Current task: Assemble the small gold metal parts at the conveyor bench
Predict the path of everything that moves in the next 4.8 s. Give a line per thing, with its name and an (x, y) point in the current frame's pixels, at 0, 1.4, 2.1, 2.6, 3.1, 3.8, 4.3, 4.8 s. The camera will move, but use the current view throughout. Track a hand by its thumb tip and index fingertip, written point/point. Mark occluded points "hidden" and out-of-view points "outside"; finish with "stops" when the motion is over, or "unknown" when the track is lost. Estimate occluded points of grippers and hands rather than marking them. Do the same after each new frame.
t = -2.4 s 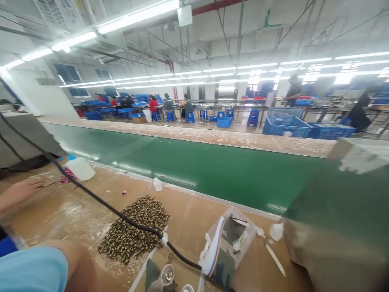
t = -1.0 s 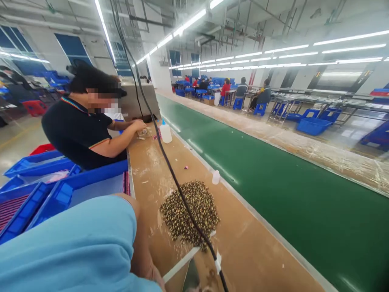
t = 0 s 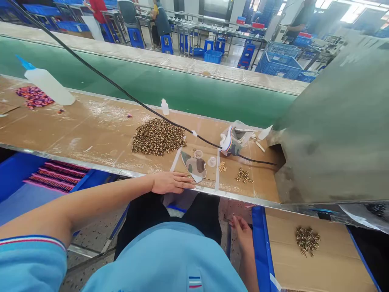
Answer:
left hand: (181, 192)/(193, 193) (179, 191)/(176, 199) (194, 179)/(197, 182) (194, 178)/(197, 181) (214, 170)/(214, 173) (211, 170)/(209, 174) stops

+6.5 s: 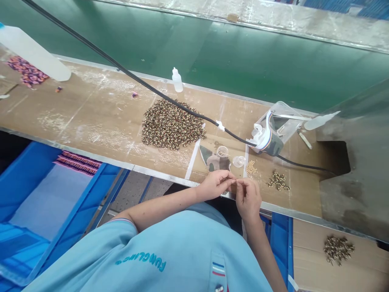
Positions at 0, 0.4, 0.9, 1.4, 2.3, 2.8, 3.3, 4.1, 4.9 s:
left hand: (234, 181)/(234, 184) (234, 182)/(235, 186) (233, 181)/(234, 187) (233, 182)/(235, 186) (233, 182)/(237, 184) (231, 184)/(235, 184) (181, 145)/(185, 146) (225, 171)/(223, 170) (227, 172)/(225, 171)
right hand: (240, 183)/(236, 183) (239, 185)/(237, 185) (239, 185)/(236, 185) (239, 184)/(236, 185) (242, 183)/(239, 184) (242, 183)/(242, 183) (247, 178)/(248, 181) (251, 178)/(250, 181) (250, 169)/(248, 171)

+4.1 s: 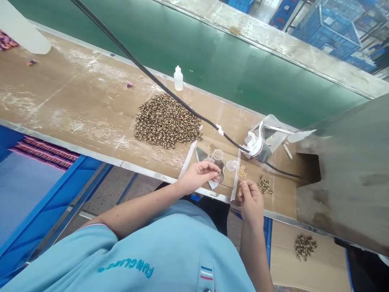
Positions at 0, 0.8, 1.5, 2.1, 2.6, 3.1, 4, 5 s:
right hand: (243, 182)/(241, 185) (242, 174)/(240, 175) (238, 166)/(238, 169) (239, 166)/(239, 169) (228, 178)/(227, 180) (223, 177)/(222, 181) (222, 178)/(220, 181) (223, 184)/(220, 176)

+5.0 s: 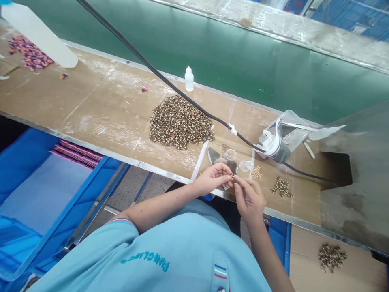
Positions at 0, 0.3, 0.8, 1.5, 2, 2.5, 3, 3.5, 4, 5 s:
small gold metal cap: (233, 177) (235, 180) (236, 183) (234, 183) (235, 185) (277, 184) hidden hidden hidden hidden
left hand: (235, 177)/(230, 175) (236, 181)/(232, 180) (234, 184)/(234, 184) (235, 184)/(231, 184) (236, 187)/(234, 182) (236, 188)/(236, 183) (237, 189)/(236, 185) (237, 188)/(237, 185) (239, 187)/(237, 185) (242, 182)/(237, 184)
right hand: (237, 185)/(233, 177) (239, 185)/(236, 183) (240, 187)/(237, 187) (238, 188)/(236, 186) (239, 189)/(238, 188) (277, 187)/(275, 188) (261, 180)/(258, 180) (262, 183)/(260, 184) (258, 181)/(256, 183) (240, 184)/(236, 180)

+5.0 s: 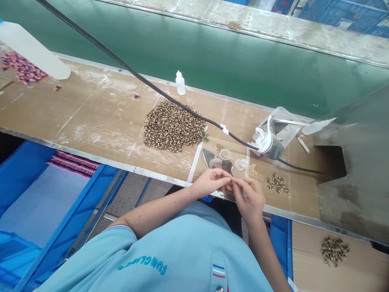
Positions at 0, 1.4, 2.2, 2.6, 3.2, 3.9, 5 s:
small gold metal cap: (231, 178) (232, 180) (232, 180) (232, 181) (232, 180) (237, 179) (243, 175)
left hand: (236, 180)/(233, 183) (234, 182)/(234, 185) (232, 183)/(233, 185) (231, 182)/(233, 186) (230, 182)/(235, 184) (222, 177)/(226, 177) (207, 162)/(202, 160)
right hand: (236, 183)/(231, 179) (235, 182)/(232, 182) (235, 183)/(232, 182) (236, 183)/(233, 184) (235, 183)/(233, 183) (239, 181)/(239, 181) (243, 177)/(243, 178)

